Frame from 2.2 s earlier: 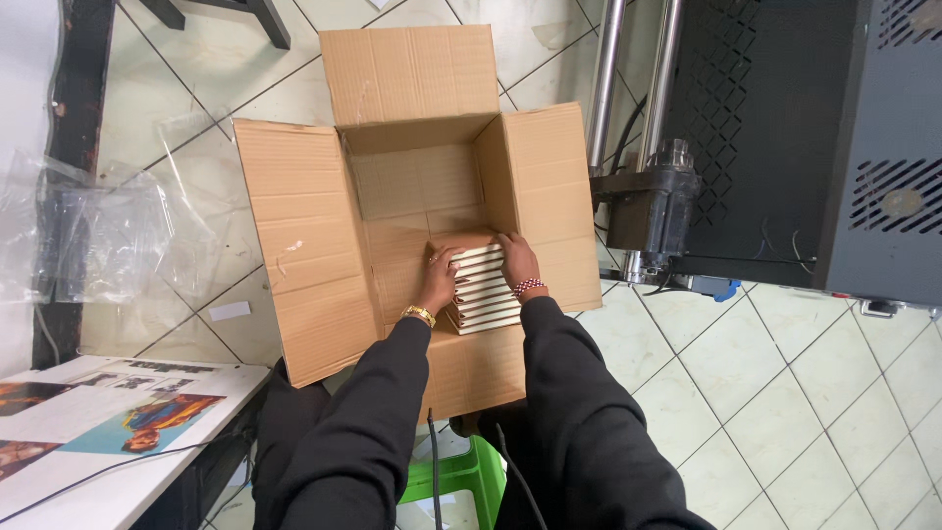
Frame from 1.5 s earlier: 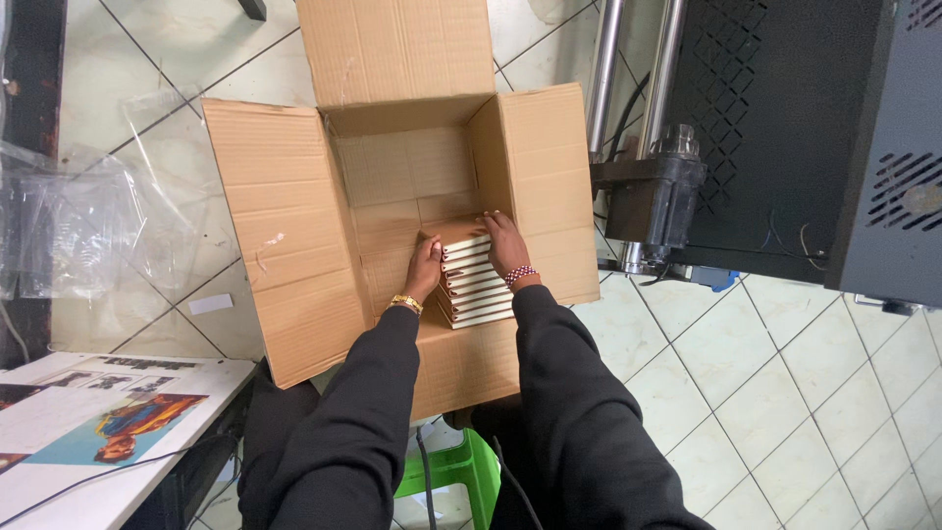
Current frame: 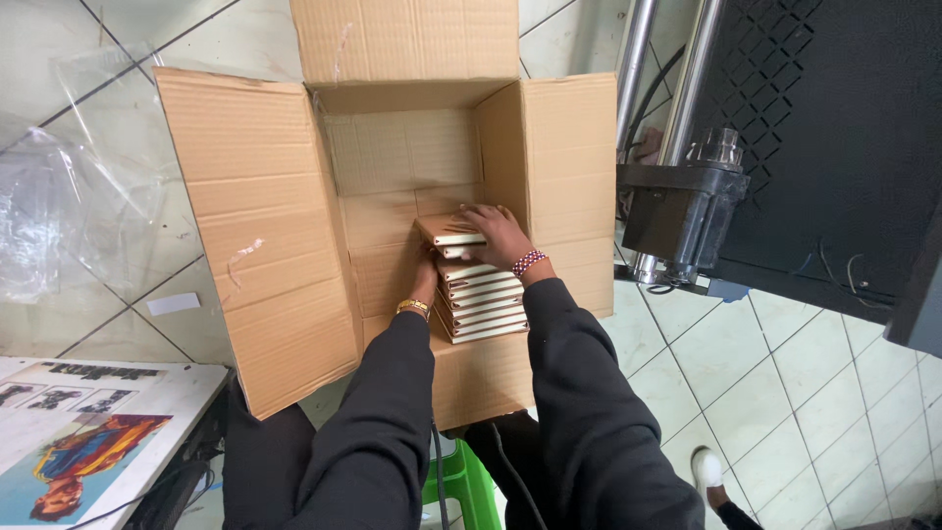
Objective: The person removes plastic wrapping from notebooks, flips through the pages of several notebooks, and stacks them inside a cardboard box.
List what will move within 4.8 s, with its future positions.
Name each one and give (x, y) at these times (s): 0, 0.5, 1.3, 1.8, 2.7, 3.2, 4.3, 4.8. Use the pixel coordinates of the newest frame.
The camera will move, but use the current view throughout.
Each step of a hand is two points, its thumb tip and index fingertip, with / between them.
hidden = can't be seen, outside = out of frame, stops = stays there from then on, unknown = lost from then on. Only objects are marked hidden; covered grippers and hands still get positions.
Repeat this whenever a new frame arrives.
pair of brown notebooks: (455, 231) (462, 237) (465, 244) stops
left hand: (441, 250)/(448, 244) (442, 256)/(441, 250) (426, 225)/(420, 225) (428, 232)/(436, 219) (452, 269)/(458, 261) (421, 256)/(442, 224) (426, 259)/(443, 235) (436, 255)/(442, 234)
right hand: (463, 256)/(458, 216) (487, 246)/(484, 236) (468, 251)/(462, 241) (471, 235)/(482, 242) (474, 234)/(481, 240) (474, 228)/(478, 229) (484, 225)/(496, 239) (486, 249)/(488, 235)

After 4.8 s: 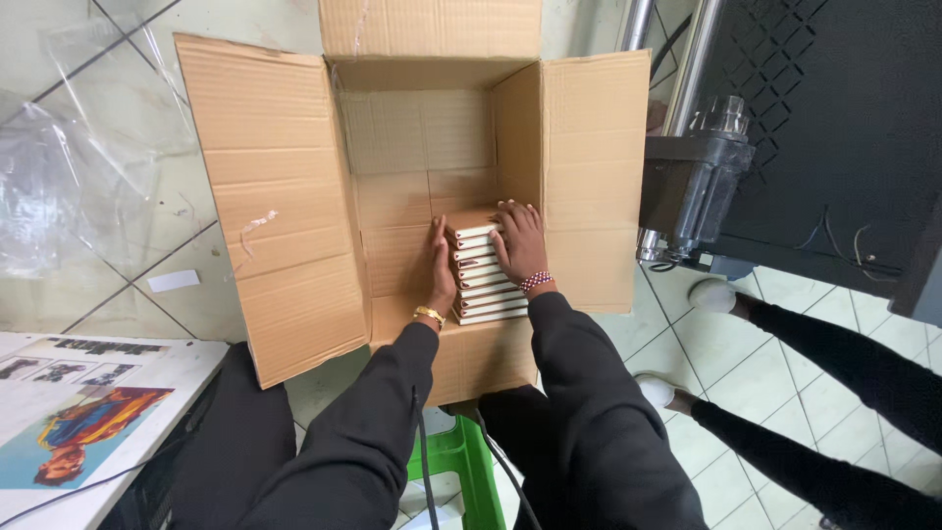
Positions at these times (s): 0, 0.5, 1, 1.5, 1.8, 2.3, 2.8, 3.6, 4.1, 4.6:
pair of brown notebooks: (473, 225) (475, 225) (503, 238) stops
left hand: (439, 237)/(446, 216) (433, 230)/(438, 214) (390, 274)/(402, 238) outside outside unknown
right hand: (490, 230)/(492, 216) (487, 234)/(498, 210) (705, 320)/(660, 300) outside outside unknown

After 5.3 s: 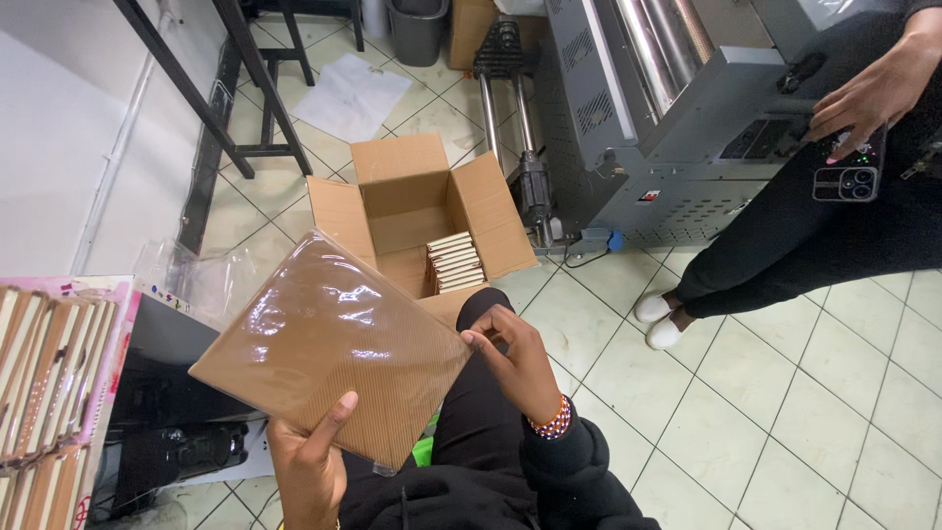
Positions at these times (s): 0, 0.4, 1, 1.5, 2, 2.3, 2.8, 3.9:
brown notebook: (336, 350) (337, 354) (323, 355) (319, 350) (303, 354) (316, 358) (302, 355) (264, 349)
clear plastic wrapper: (339, 350) (340, 354) (328, 358) (324, 354) (309, 358) (322, 361) (306, 357) (267, 350)
left hand: (351, 395)/(326, 364) (339, 396)/(305, 360) (334, 397)/(295, 359) (318, 388)/(291, 355) (317, 390)/(275, 358) (333, 391)/(292, 358) (316, 392)/(281, 366) (314, 389)/(266, 377)
right hand: (464, 333)/(473, 343) (476, 341)/(474, 351) (433, 359)/(438, 352) (464, 365)/(468, 378) (432, 374)/(424, 367) (419, 389)/(409, 394) (426, 417)/(412, 430) (389, 425)/(384, 417)

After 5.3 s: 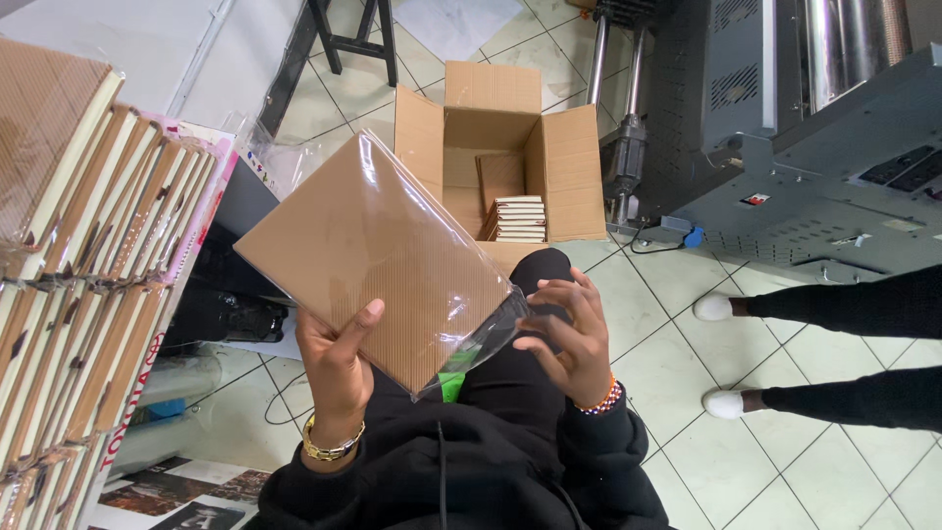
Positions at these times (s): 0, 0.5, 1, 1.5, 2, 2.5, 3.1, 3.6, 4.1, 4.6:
brown notebook: (374, 262) (381, 257) (397, 270) (443, 295) (428, 309) (433, 301) (456, 313) (458, 321) (446, 311) (458, 323)
clear plastic wrapper: (383, 268) (385, 264) (399, 277) (444, 297) (426, 310) (429, 301) (446, 316) (448, 327) (437, 315) (395, 293)
left hand: (376, 296)/(339, 266) (404, 314)/(363, 284) (425, 329)/(395, 305) (399, 415)/(350, 357) (333, 382)/(331, 354) (333, 365)/(329, 342) (351, 370)/(346, 359) (354, 386)/(346, 387) (339, 361)/(332, 364) (249, 369)/(245, 371)
right hand: (510, 341)/(521, 329) (507, 305)/(515, 290) (483, 322)/(488, 292) (500, 331)/(487, 344) (482, 360)/(467, 335) (499, 354)/(491, 316) (533, 365)/(517, 311) (534, 369)/(518, 327) (523, 366)/(512, 326) (543, 356)/(534, 322)

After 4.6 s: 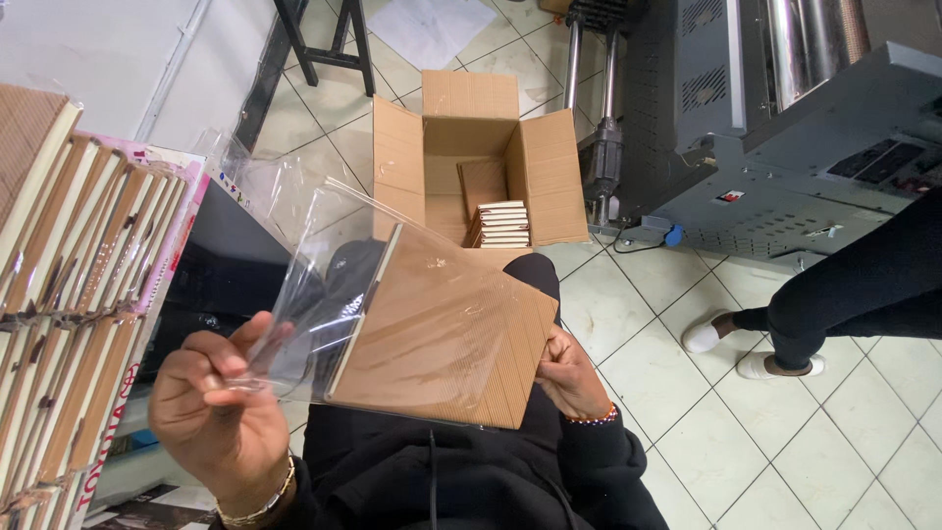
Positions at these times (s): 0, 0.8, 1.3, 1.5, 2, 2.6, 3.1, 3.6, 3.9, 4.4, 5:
pair of brown notebooks: (483, 183) (483, 183) (483, 183) (483, 183) (483, 183) (483, 183) (483, 183) (483, 183) (483, 183) (483, 190) (498, 201)
brown notebook: (442, 330) (472, 309) (554, 301) (587, 293) (561, 263) (536, 260) (574, 234) (522, 149) (511, 136) (524, 151) (502, 128)
clear plastic wrapper: (380, 302) (345, 263) (336, 246) (356, 263) (310, 173) stops
left hand: (223, 390)/(220, 392) (270, 331)/(248, 277) (311, 251)/(328, 235) (344, 239)/(350, 228) (310, 187)/(313, 190) (285, 183)/(288, 182) (426, 197)/(427, 193) (463, 205)/(460, 203) (468, 210)/(454, 209) (482, 217)/(465, 214) (471, 222)/(478, 216)
right hand: (528, 359)/(517, 325) (544, 345)/(536, 305) (606, 333)/(613, 302) (632, 331)/(637, 314) (604, 290)/(613, 276) (579, 283)/(584, 268) (595, 264)/(608, 259) (536, 173)/(542, 163) (530, 160)/(532, 146) (542, 169)/(544, 157) (521, 151)/(520, 142)

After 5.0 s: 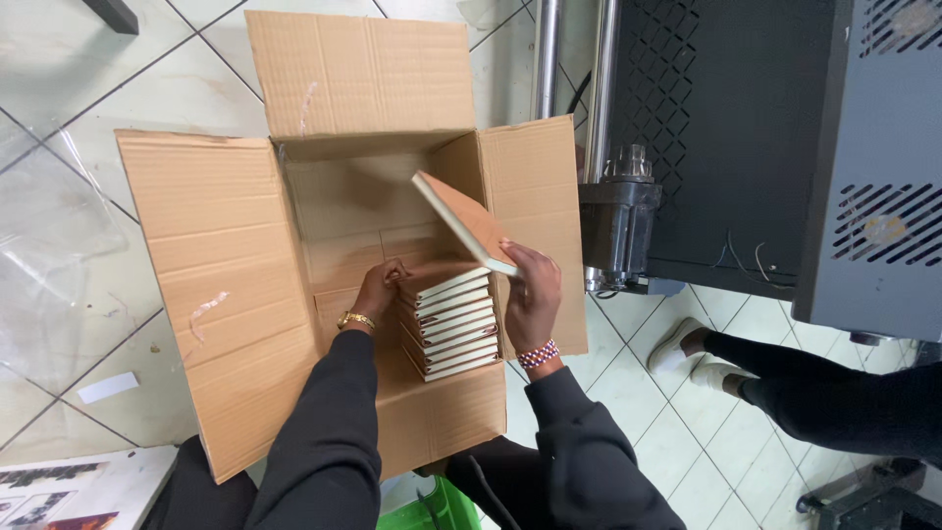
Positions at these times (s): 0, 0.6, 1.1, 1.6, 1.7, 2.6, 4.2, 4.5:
brown notebook: (465, 222) (434, 258) (430, 253) (426, 250) (451, 249) stops
left hand: (397, 286)/(407, 277) (404, 263)/(402, 262) (387, 259)/(383, 243) (378, 247)/(382, 227) (377, 239)/(382, 217) outside unknown
right hand: (505, 265)/(503, 248) (456, 274)/(444, 260) (451, 262)/(448, 243) (460, 251)/(450, 238) (473, 244)/(461, 234) outside outside outside

